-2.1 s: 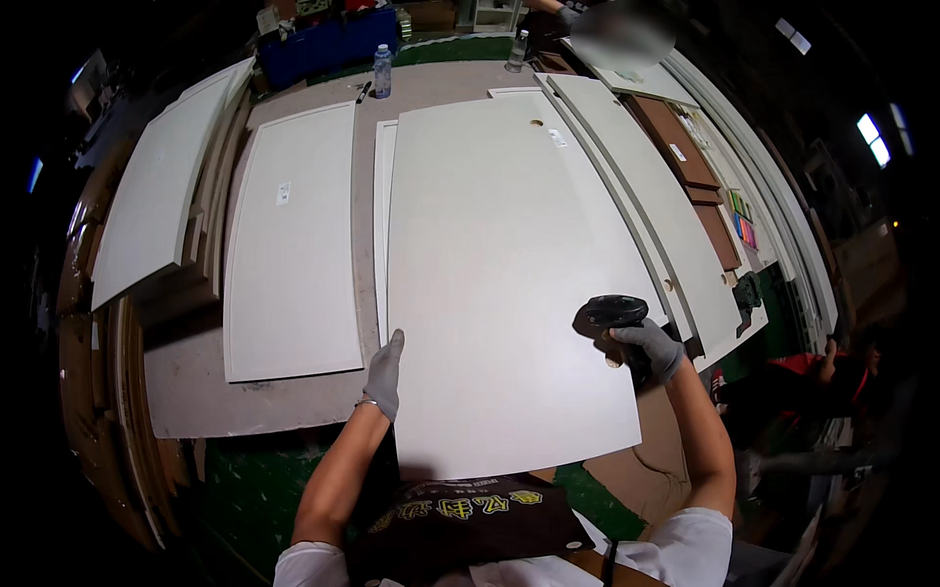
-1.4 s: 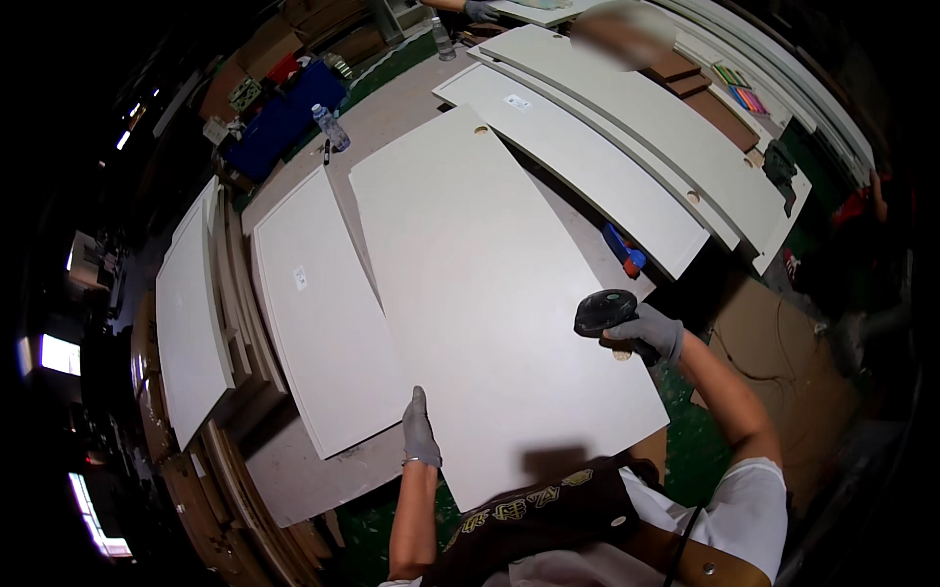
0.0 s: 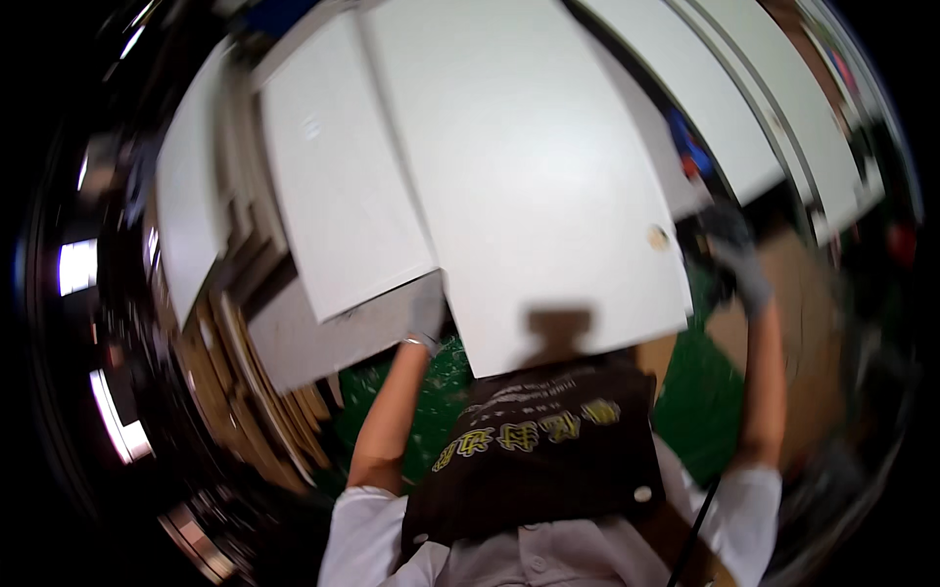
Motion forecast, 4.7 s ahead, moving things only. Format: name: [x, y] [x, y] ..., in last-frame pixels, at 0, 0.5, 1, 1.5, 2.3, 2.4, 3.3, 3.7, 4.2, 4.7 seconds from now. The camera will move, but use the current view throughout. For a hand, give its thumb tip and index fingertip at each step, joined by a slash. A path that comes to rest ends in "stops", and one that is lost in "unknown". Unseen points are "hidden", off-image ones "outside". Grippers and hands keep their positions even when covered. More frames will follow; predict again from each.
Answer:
large white door panel with hinge holes: [536, 154] [503, 131] stops
black handheld barcode scanner: [715, 242] [699, 263] [520, 209] [510, 221] [519, 223] [522, 221] [402, 197] [406, 164] [392, 163] [392, 163]
left hand: [439, 284]/[446, 277] [474, 301]/[481, 292] [346, 213]/[322, 206] [439, 374]/[445, 352] [461, 151]/[450, 110] [462, 150]/[448, 110] [400, 304]/[395, 273] [361, 260]/[352, 235] [354, 232]/[344, 215] [352, 240]/[347, 227]
right hand: [707, 244]/[700, 214] [708, 259]/[701, 241] [533, 187]/[514, 192] [526, 190]/[506, 200] [540, 205]/[519, 205] [544, 210]/[521, 207] [398, 221]/[421, 193] [404, 183]/[427, 162] outside outside

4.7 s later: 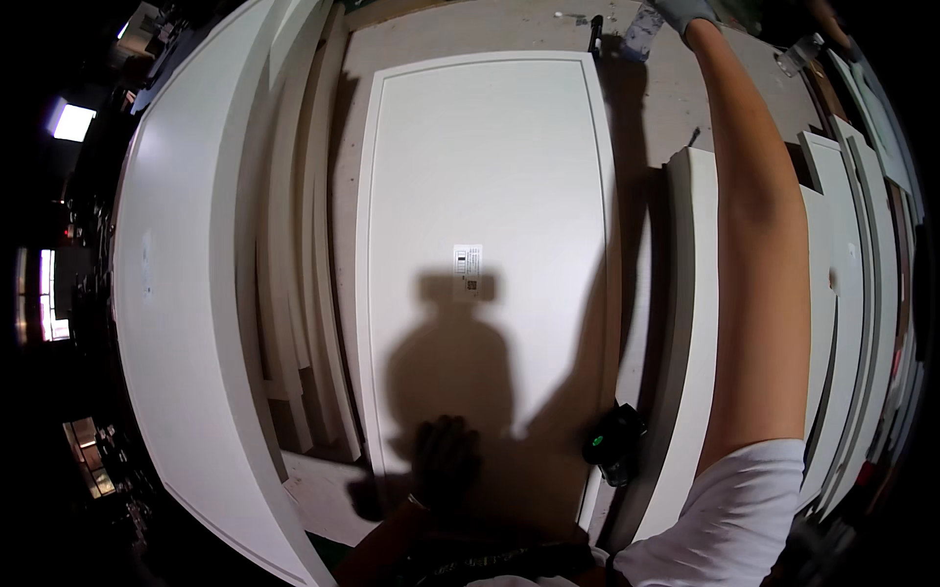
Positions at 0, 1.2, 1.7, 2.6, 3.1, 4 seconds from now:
clear plastic bottle with blue label: [642, 29] [683, 537] [657, 570] [443, 554] hidden hidden
left hand: [477, 457]/[471, 432] [477, 429]/[474, 404] [504, 517]/[506, 493] [476, 567]/[476, 549] [403, 459]/[406, 458] [579, 479]/[570, 466]
right hand: outside [682, 512]/[691, 487] [646, 559]/[687, 520] outside/[476, 572] [554, 585]/[567, 560] [860, 445]/[860, 443]

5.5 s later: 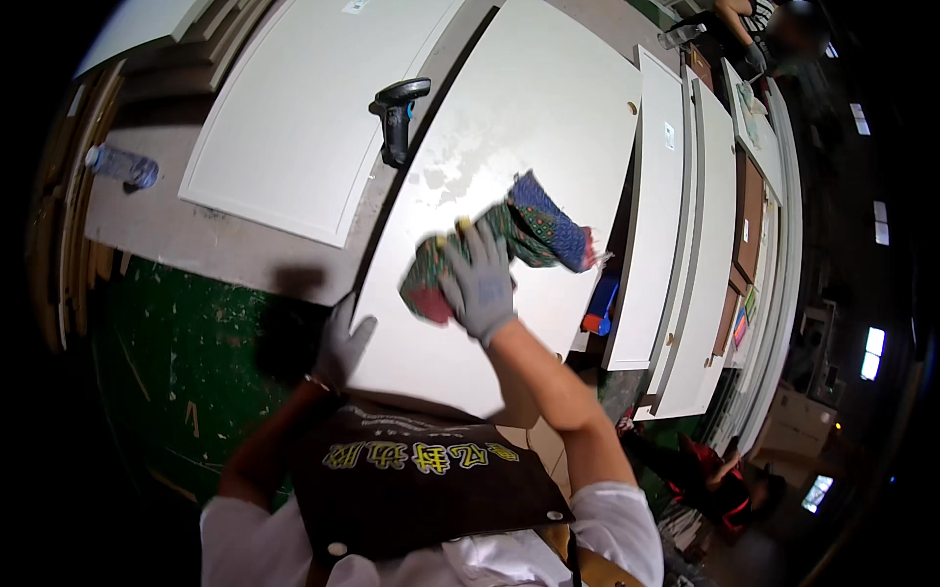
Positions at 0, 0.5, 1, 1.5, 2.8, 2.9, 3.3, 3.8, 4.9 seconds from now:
black handheld barcode scanner: [397, 114] [397, 114] [397, 114] [397, 114] [397, 114] [397, 114] [397, 114] [397, 114] [355, 31]
green, red and blue cloth: [496, 247] [449, 183] [537, 76] [509, 161] [612, 237] [558, 237] [268, 337] [145, 225] [135, 199]
left hand: [372, 321]/[360, 292] [385, 342]/[367, 305] [363, 334]/[353, 299] [347, 320]/[352, 303] [268, 309]/[278, 299] [237, 320]/[245, 311] [243, 306]/[241, 296] [151, 242]/[158, 219] [207, 176]/[200, 162]
right hand: [445, 274]/[450, 238] [408, 275]/[414, 239] [528, 72]/[533, 67] [492, 195]/[491, 178] [567, 201]/[575, 193] [507, 235]/[514, 228] [286, 341]/[273, 324] [213, 231]/[223, 197] [360, 40]/[345, 61]

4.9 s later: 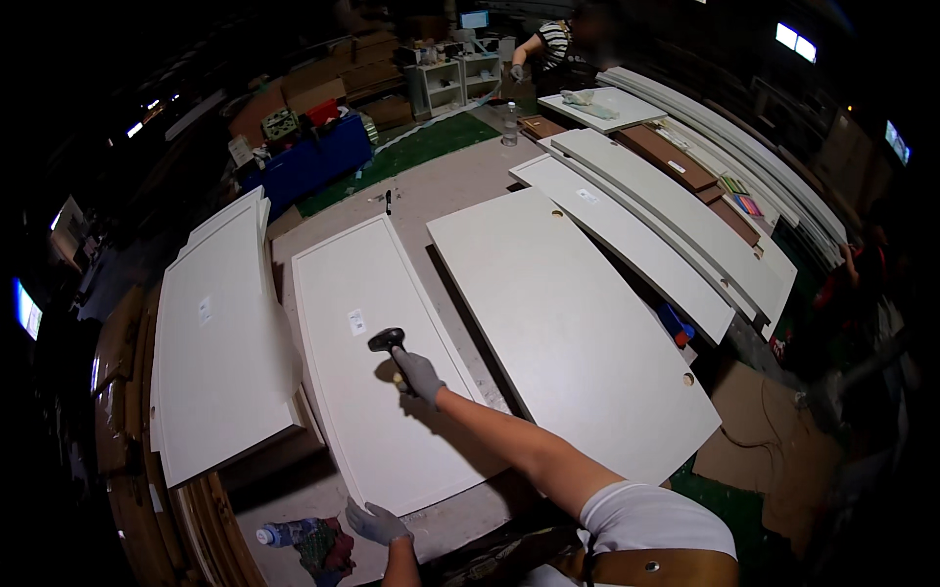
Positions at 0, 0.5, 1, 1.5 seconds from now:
black handheld barcode scanner: [391, 345] [358, 335] [372, 328] [379, 316]
right hand: [396, 347]/[398, 366] [363, 334]/[366, 361] [376, 322]/[370, 349] [387, 306]/[381, 329]

